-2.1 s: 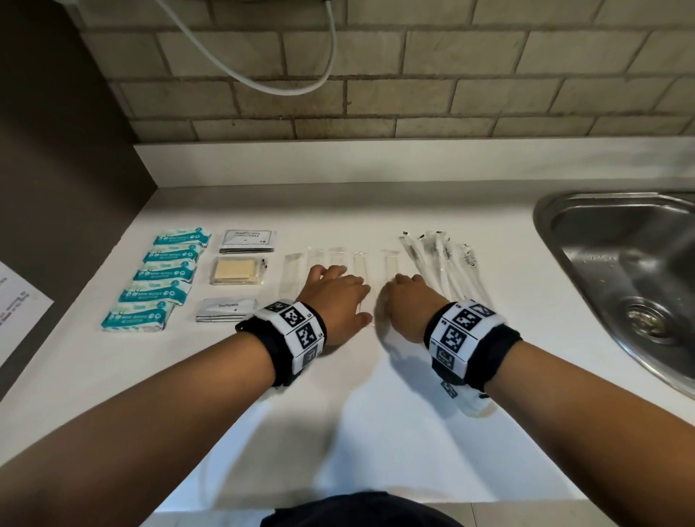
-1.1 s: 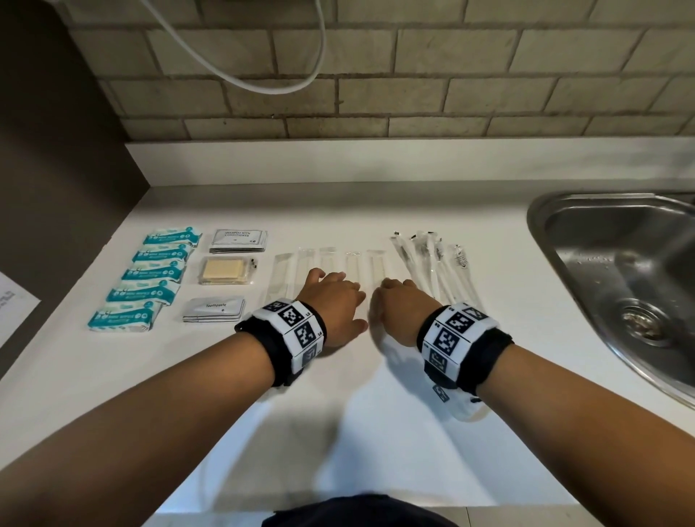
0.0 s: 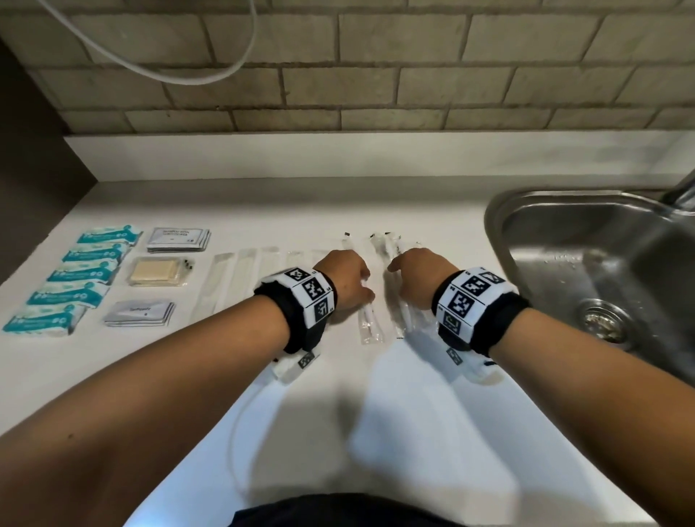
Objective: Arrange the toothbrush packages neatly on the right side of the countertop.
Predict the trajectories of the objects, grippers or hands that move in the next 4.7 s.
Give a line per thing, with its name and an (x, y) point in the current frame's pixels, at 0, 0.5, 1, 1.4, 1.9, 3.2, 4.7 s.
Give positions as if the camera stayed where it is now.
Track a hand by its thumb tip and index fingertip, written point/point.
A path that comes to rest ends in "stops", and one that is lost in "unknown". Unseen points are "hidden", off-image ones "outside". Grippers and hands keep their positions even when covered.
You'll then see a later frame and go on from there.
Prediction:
wrapped toothbrush: (389, 285) (375, 297) (372, 297) (369, 296) (376, 295) (370, 273) (370, 273)
wrapped toothbrush: (402, 274) (408, 282) (408, 282) (408, 282) (408, 282) (436, 318) (432, 312)
wrapped toothbrush: (402, 268) (402, 268) (402, 268) (402, 268) (419, 282) (432, 297) (448, 293)
wrapped toothbrush: (423, 274) (423, 274) (423, 274) (423, 274) (434, 285) (447, 299) (472, 309)
left hand: (374, 290)/(365, 273) (360, 305)/(361, 277) (359, 319)/(354, 281) (358, 315)/(344, 287) (381, 283)/(382, 264) (427, 303)/(424, 297) (476, 307)/(450, 286)
right hand: (401, 285)/(391, 272) (387, 301)/(376, 284) (382, 325)/(378, 304) (384, 342)/(377, 318) (416, 278)/(409, 268) (449, 299)/(433, 285) (464, 308)/(473, 288)

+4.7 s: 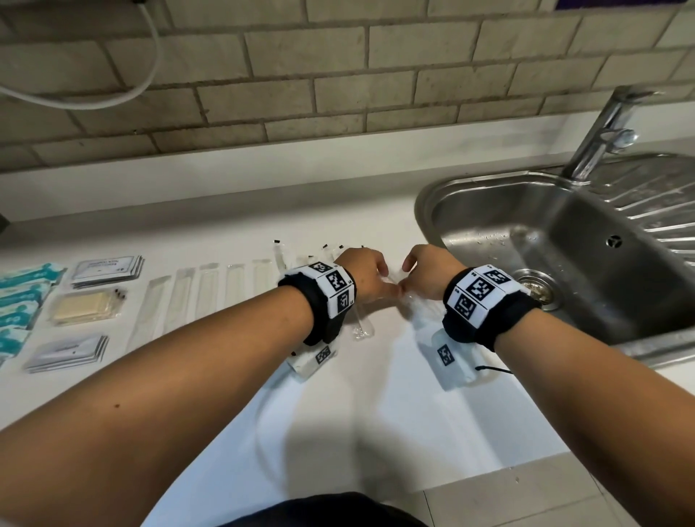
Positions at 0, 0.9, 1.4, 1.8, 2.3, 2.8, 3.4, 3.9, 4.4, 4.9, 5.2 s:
wrapped toothbrush: (282, 267) (282, 267) (282, 267) (282, 267) (282, 267) (282, 267) (282, 267) (282, 267) (282, 267) (282, 267) (281, 303)
wrapped toothbrush: (312, 274) (312, 274) (312, 274) (312, 274) (312, 274) (312, 274) (324, 303) (331, 298) stops
wrapped toothbrush: (352, 297) (352, 297) (352, 297) (352, 297) (352, 297) (352, 297) (339, 309) (344, 303) (342, 297) (347, 295) (346, 280)
wrapped toothbrush: (389, 283) (384, 285) (383, 293) (385, 298) (384, 290) (383, 292) (374, 274) stops
wrapped toothbrush: (413, 293) (409, 281) (407, 291) (408, 296) (408, 289) (406, 290) (392, 272) stops
left hand: (408, 289)/(385, 274) (394, 307)/(387, 276) (398, 328)/(381, 301) (391, 329)/(373, 311) (396, 326)/(378, 308) (393, 320)/(384, 297) (337, 329)/(327, 298) (345, 322)/(331, 300) (344, 318)/(330, 294) (345, 314)/(332, 292) (314, 298)/(304, 278)
right hand: (399, 292)/(405, 273) (413, 274)/(406, 265) (415, 307)/(409, 305) (407, 309)/(409, 306) (407, 302)/(411, 305) (405, 297)/(409, 294) (357, 318)/(354, 301) (359, 318)/(361, 307) (362, 312)/(360, 302) (362, 313)/(362, 306) (340, 315)/(339, 303)

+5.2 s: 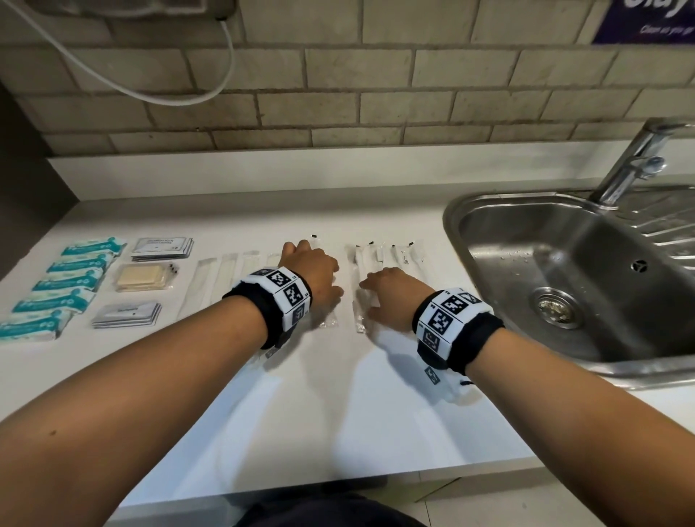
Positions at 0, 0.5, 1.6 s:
left hand: (347, 287)/(337, 269) (344, 311)/(332, 286) (351, 305)/(337, 282)
right hand: (369, 304)/(368, 294) (364, 310)/(360, 304) (361, 318)/(361, 306)

